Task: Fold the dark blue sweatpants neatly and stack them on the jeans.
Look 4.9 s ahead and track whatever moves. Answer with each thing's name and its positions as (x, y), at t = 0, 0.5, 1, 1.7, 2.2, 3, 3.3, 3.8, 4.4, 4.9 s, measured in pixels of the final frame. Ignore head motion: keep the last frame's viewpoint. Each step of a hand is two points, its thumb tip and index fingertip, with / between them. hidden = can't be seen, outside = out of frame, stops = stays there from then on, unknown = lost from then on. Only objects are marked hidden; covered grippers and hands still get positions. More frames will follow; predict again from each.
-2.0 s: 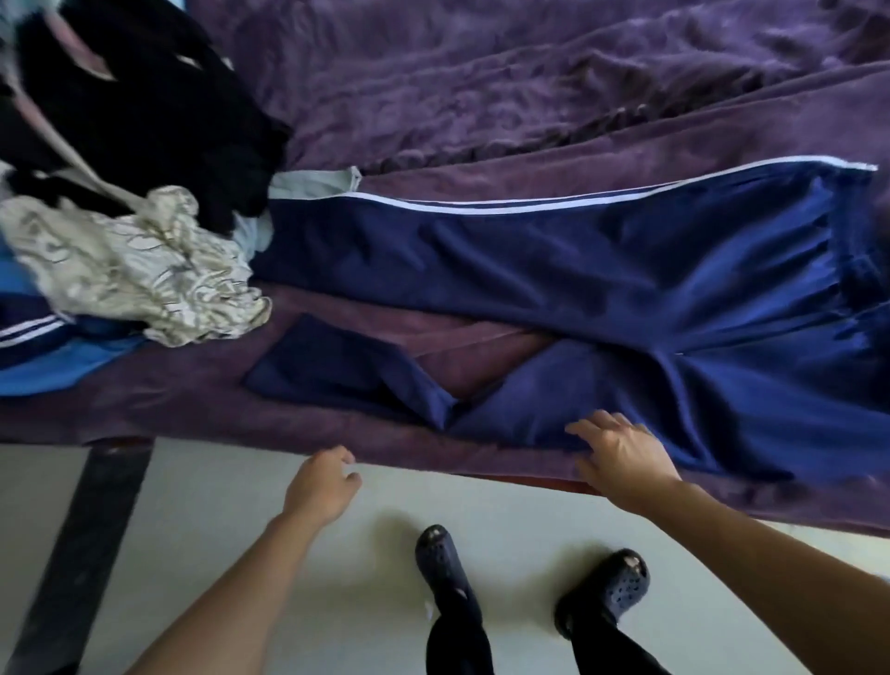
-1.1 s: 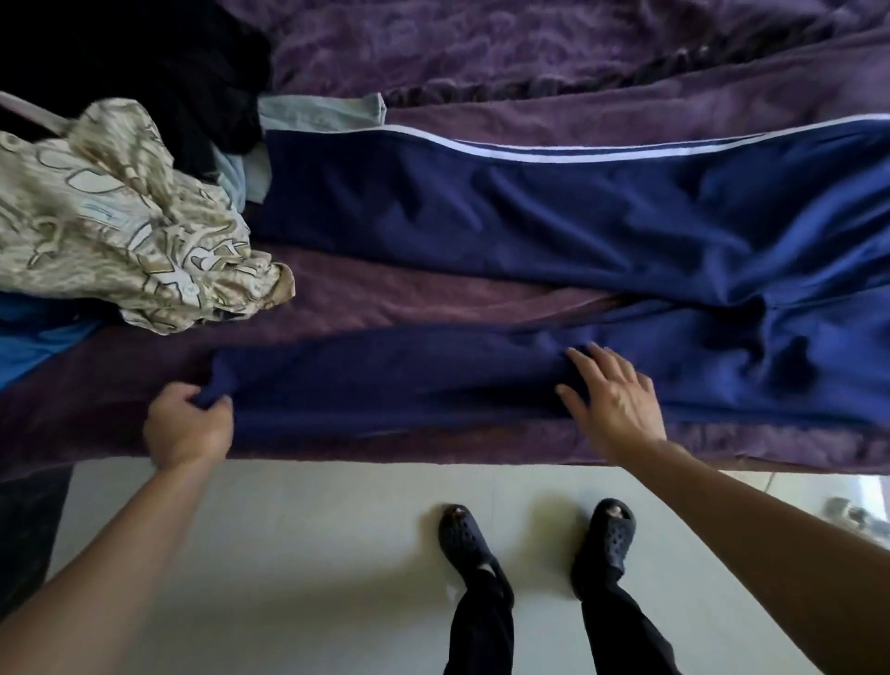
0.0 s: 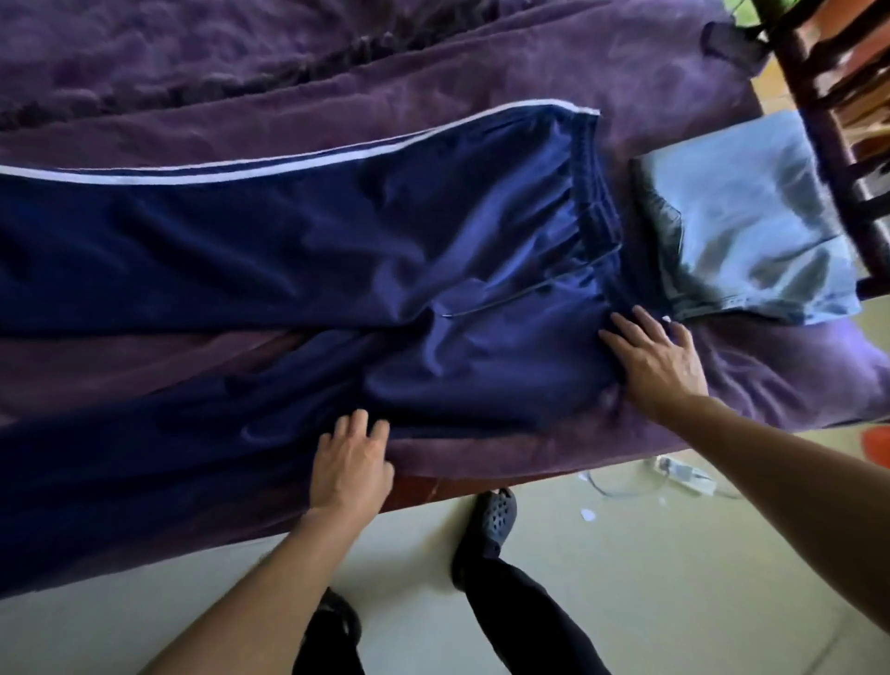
dark blue sweatpants with white stripes: (278, 285) (283, 275) (294, 264) (284, 274) (274, 270) (252, 199) (278, 193) (239, 223) (235, 201) (325, 263)
left hand: (374, 486)/(375, 451) (385, 460)/(377, 462) (309, 350)/(305, 366) (249, 178)/(241, 186) (220, 204)/(214, 193) outside outside outside (21, 150)/(50, 164) (199, 293)/(198, 199)
right hand: (630, 381)/(610, 341) (671, 417)/(645, 394) (658, 358)/(664, 360) (568, 149)/(593, 161) (552, 142)/(564, 129) (146, 185)/(163, 194) (159, 161)/(180, 168) (29, 294)/(30, 248) (206, 220)/(239, 172) (321, 290)/(345, 255)

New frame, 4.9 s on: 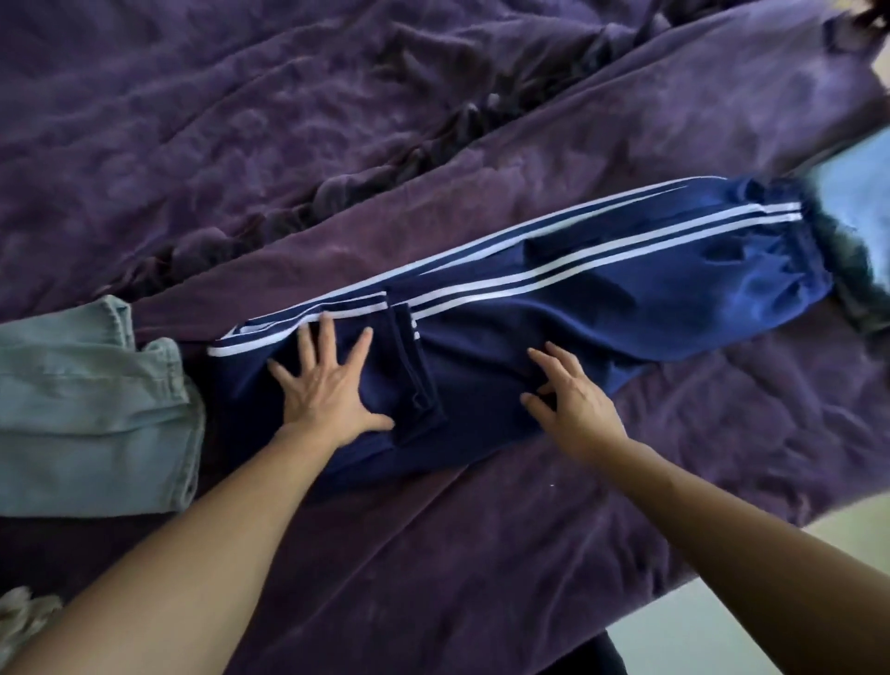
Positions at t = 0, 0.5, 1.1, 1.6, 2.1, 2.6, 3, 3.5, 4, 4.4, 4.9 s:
dark blue sweatpants with white stripes: (494, 355) (530, 317) (542, 297) (420, 356) (433, 354) (301, 365) (278, 406) (316, 400) (316, 400) (553, 350) outside
left hand: (398, 425)/(366, 325) (566, 365)/(571, 312) (495, 369)/(483, 332) (393, 424)/(381, 385) (472, 409)/(476, 364) (237, 464)/(244, 442) (188, 440)/(202, 424) (286, 397)/(247, 354) (273, 385)/(241, 353) (481, 332)/(454, 291) (830, 150)/(802, 106)
right hand: (523, 394)/(530, 349) (749, 231)/(787, 216) (657, 213)/(681, 177) (416, 368)/(414, 325) (567, 289)/(583, 287) (308, 374)/(326, 276) (293, 393)/(278, 360) (350, 479)/(337, 424) (358, 376)/(380, 308) (581, 317)/(596, 255) outside

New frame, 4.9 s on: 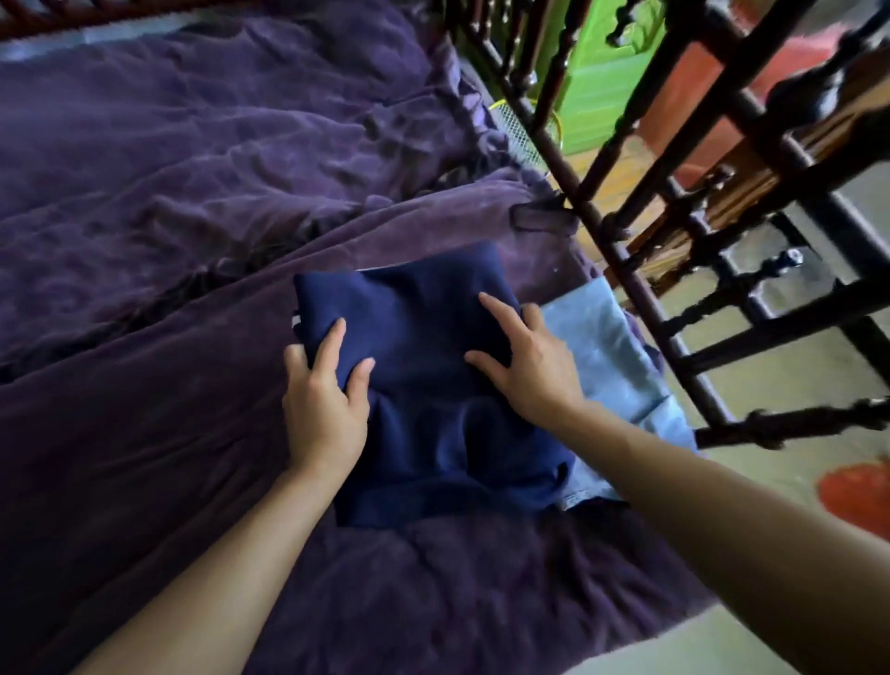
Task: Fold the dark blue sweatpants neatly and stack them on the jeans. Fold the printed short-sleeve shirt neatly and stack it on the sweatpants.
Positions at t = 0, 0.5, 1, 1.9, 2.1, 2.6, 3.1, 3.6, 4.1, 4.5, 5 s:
dark blue sweatpants with white stripes: (428, 387) (506, 226) (496, 243) (474, 240) stops
left hand: (370, 360)/(340, 321) (447, 224)/(419, 193) (461, 238)/(449, 201) (246, 552)/(247, 560) outside outside outside outside unknown
right hand: (469, 350)/(486, 290) (531, 198)/(537, 144) (498, 227)/(502, 187) (342, 460)/(348, 452) (214, 606)/(227, 581) outside outside outside unknown

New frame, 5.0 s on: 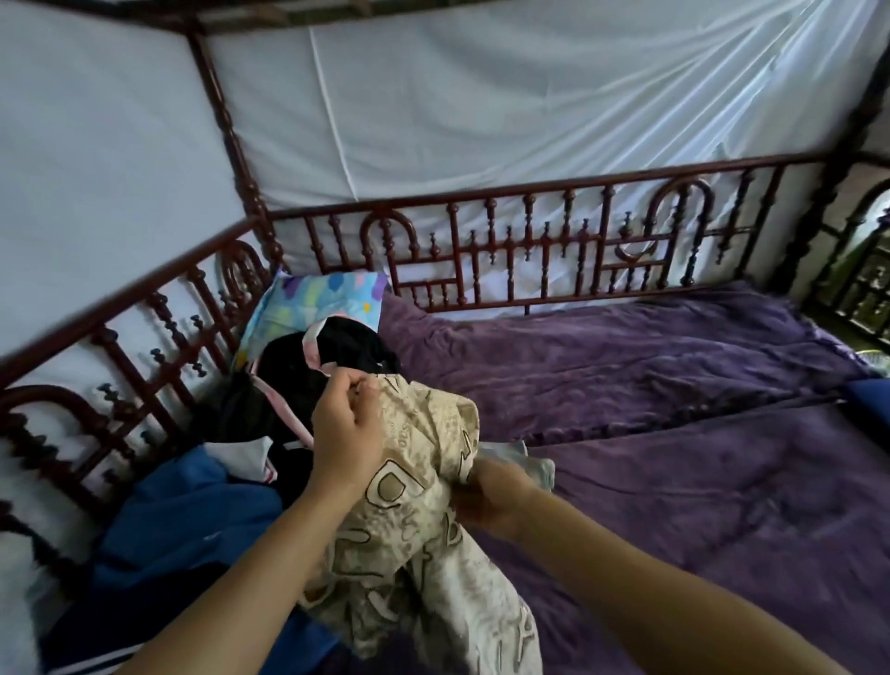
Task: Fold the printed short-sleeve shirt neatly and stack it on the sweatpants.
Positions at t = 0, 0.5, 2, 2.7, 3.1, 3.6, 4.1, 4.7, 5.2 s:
beige letter-print short-sleeve shirt: (417, 522) (485, 449) (635, 517) (659, 491) (720, 494) (827, 551) (819, 573) (777, 550) (756, 553)
left hand: (371, 376)/(374, 394) (363, 407)/(353, 371) (561, 422)/(546, 385) (588, 332)/(566, 318) (660, 330)/(662, 332) (819, 396)/(819, 398) (710, 448)/(702, 446) (622, 465)/(625, 469) (598, 437)/(596, 441)
right hand: (447, 471)/(440, 473) (417, 344)/(407, 341) (774, 358)/(801, 388) (858, 426)/(889, 462) outside outside (886, 477)/(881, 474) (805, 406)/(804, 403) (755, 448)/(753, 443)

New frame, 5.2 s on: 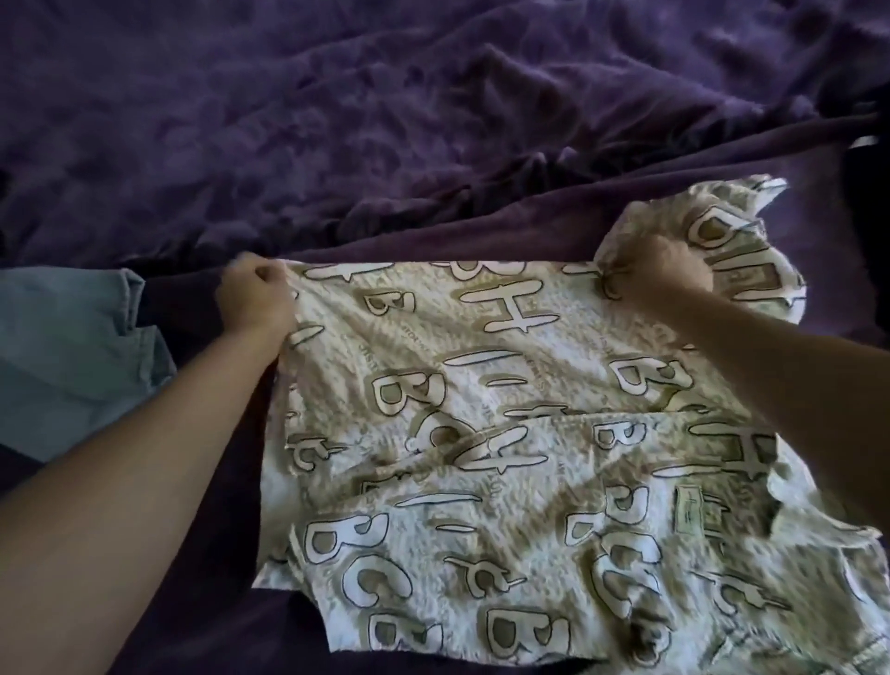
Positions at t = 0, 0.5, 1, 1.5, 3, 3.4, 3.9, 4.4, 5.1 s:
beige letter-print short-sleeve shirt: (542, 445) (542, 433) (552, 433) (541, 449) (554, 505) (557, 503) (577, 507) (606, 483) (522, 365)
left hand: (271, 266)/(278, 270) (311, 330)/(289, 337) (346, 494)/(337, 487) (315, 508)/(293, 528) outside outside outside/(523, 667) (452, 576)/(422, 547) (326, 304)/(312, 277)
right hand: (617, 273)/(624, 254) (513, 354)/(511, 298) (446, 455)/(445, 419) (463, 522)/(458, 505) outside/(474, 611) outside/(674, 668) outside (882, 419)/outside (686, 270)/(690, 232)

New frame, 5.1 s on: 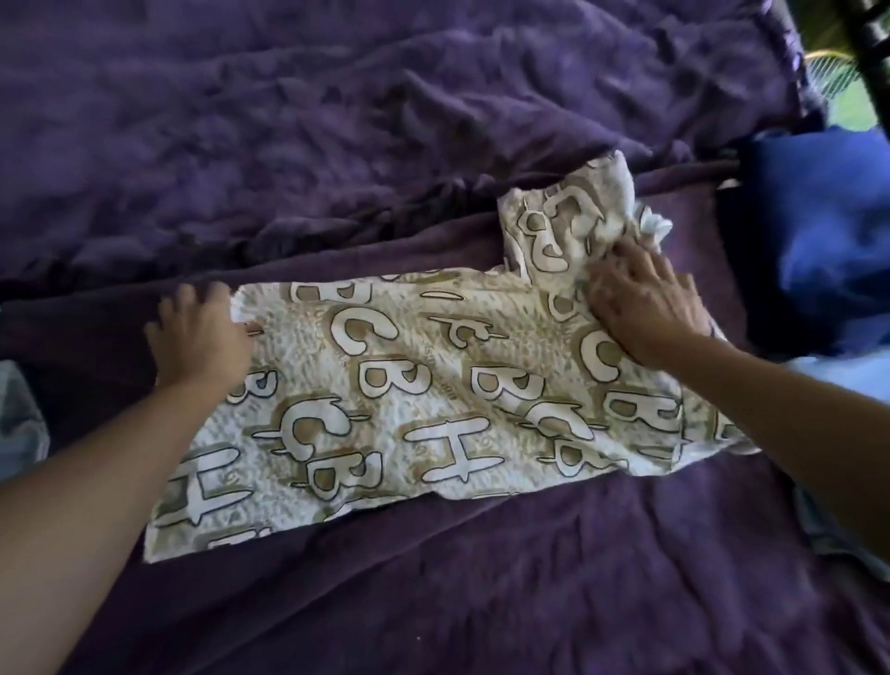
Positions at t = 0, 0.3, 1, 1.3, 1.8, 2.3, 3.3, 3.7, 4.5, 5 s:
beige letter-print short-sleeve shirt: (445, 390) (456, 381) (477, 369) (506, 363) (508, 386) (496, 398) (381, 409) (345, 413) (239, 428) (222, 431)
left hand: (233, 331)/(216, 302) (352, 332)/(362, 298) (512, 399)/(528, 357) (519, 381)/(520, 344) (558, 336)/(574, 270) (564, 406)/(565, 397) (378, 423)/(389, 405) (411, 516)/(415, 468) (230, 480)/(248, 460) (142, 491)/(137, 454)
right hand: (591, 295)/(594, 260) (652, 220)/(661, 226) (620, 158)/(642, 180) (656, 180)/(643, 184) (653, 312)/(634, 276) (688, 383)/(644, 381) (478, 361)/(493, 359) (454, 366)/(449, 330) (299, 374)/(344, 305) (211, 362)/(203, 324)

